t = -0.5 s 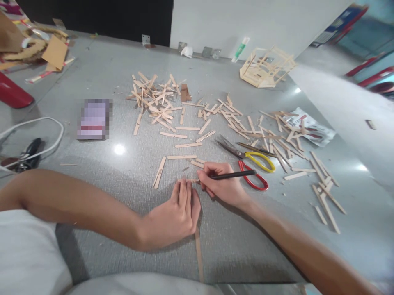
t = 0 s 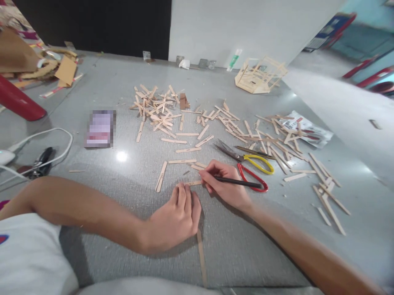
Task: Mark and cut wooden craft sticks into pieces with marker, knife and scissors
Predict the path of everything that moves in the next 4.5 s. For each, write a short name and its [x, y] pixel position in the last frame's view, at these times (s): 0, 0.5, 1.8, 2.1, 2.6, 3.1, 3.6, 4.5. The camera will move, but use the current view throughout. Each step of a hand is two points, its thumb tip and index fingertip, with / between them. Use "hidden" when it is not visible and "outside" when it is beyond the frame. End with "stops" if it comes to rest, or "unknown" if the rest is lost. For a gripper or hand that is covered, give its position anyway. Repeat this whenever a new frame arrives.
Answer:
black marker pen: [235, 182] [220, 157] stops
yellow and black utility knife: [255, 153] [255, 153] [283, 158] [258, 177] [244, 182] [238, 184] [238, 186] [239, 176]
wooden craft stick: [193, 184] [197, 184] [200, 182] [197, 179] [193, 172] [196, 173] [197, 175] [201, 177]
left hand: [189, 208]/[194, 194] [184, 200]/[192, 197] [186, 170]/[188, 176] [187, 169]/[186, 175] [184, 163]/[185, 168] [181, 162]/[187, 169] [187, 164]/[188, 170] [199, 150]/[220, 126]
right hand: [199, 171]/[206, 179] [235, 153]/[222, 143] [257, 147]/[248, 156] [222, 160]/[226, 174] [220, 160]/[213, 165] [214, 164]/[210, 166] [215, 165]/[213, 166] [221, 162]/[214, 157]

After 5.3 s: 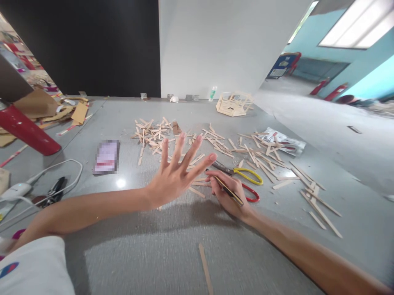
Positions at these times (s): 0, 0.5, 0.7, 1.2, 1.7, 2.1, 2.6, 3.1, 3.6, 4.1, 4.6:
yellow and black utility knife: [227, 189] [227, 189] [227, 190] [230, 191] [230, 189] [230, 191] [225, 198] [218, 207] [234, 200] [228, 192] [225, 193]
left hand: [191, 166]/[214, 158] [190, 167]/[199, 145] [191, 168]/[202, 148] [195, 200]/[192, 178] [203, 224]/[197, 194] [204, 225]/[196, 193] [200, 219]/[198, 194] [199, 220]/[197, 197] [200, 223]/[205, 198] stops
right hand: [213, 178]/[205, 177] [212, 178]/[205, 177] [212, 179]/[205, 178] [212, 177]/[205, 175] [209, 177]/[208, 183] [210, 178]/[206, 182] [206, 186]/[202, 188] [204, 192]/[206, 199] [212, 185]/[204, 184] [202, 185]/[210, 196] [201, 184]/[208, 197]

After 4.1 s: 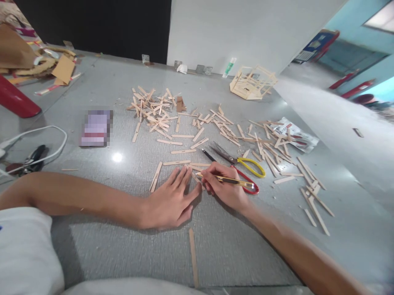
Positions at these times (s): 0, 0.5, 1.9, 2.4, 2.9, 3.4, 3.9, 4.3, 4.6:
yellow and black utility knife: [229, 181] [225, 181] [219, 189] [226, 185] [227, 187] [213, 179] [226, 177] [223, 179] [223, 180]
wooden craft stick: [197, 176] [197, 178] [196, 184] [199, 186] [196, 186] [194, 192] [192, 186] [190, 184] [190, 183]
left hand: [191, 207]/[201, 184] [192, 207]/[202, 185] [193, 213]/[192, 181] [178, 179]/[186, 176] [198, 168]/[181, 173] [188, 180]/[178, 181] [187, 180]/[176, 183] stops
right hand: [202, 171]/[207, 182] [200, 169]/[206, 183] [197, 173]/[201, 188] [201, 171]/[209, 192] [202, 176]/[199, 186] [191, 184]/[189, 186] [222, 159]/[218, 187] [235, 162]/[222, 186] [230, 163]/[222, 187]

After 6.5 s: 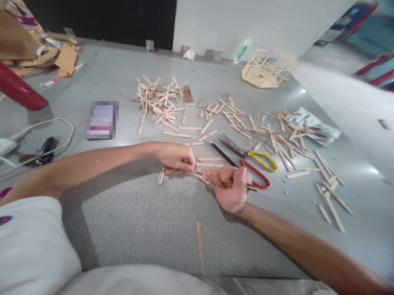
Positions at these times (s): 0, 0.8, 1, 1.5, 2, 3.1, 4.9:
right hand: [242, 165]/[230, 187] [238, 168]/[228, 190] [235, 171]/[227, 194] [234, 177]/[229, 196] [237, 173]/[231, 195] unknown

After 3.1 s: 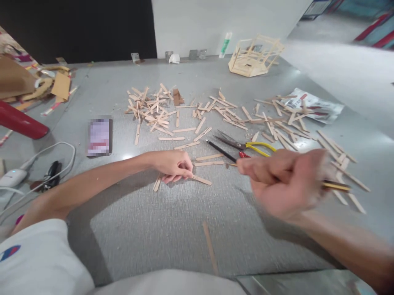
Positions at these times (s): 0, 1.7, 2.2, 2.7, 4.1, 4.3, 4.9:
yellow and black utility knife: hidden [228, 183] [232, 203] [209, 211] [205, 206] [209, 209] [204, 202]
wooden craft stick: [199, 179] [197, 175] [199, 174] [199, 176] [194, 162] [194, 166] [198, 169]
left hand: [193, 182]/[181, 182] [194, 176]/[181, 179] [194, 178]/[183, 180] [194, 180]/[183, 180] [189, 161]/[190, 161] [187, 163]/[187, 163] [191, 168]/[186, 171]

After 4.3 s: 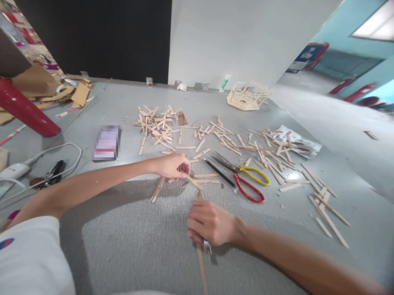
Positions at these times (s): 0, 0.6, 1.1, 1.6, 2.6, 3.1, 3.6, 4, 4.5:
yellow and black utility knife: [204, 226] [199, 218] [234, 196] [223, 196] [222, 197] [222, 197] [221, 196] [223, 195] [228, 202]
wooden craft stick: [193, 181] [196, 184] [192, 195] [195, 190] stops
left hand: [186, 178]/[186, 178] [190, 183]/[185, 185] [187, 185]/[183, 188] [190, 187]/[182, 192] [189, 186]/[180, 190] stops
right hand: [184, 228]/[195, 233] [181, 220]/[190, 226] [247, 186]/[231, 206] [235, 185]/[222, 205] [230, 184]/[221, 204] [230, 184]/[223, 204] [226, 182]/[220, 202] [223, 183]/[223, 204] [230, 195]/[227, 211]

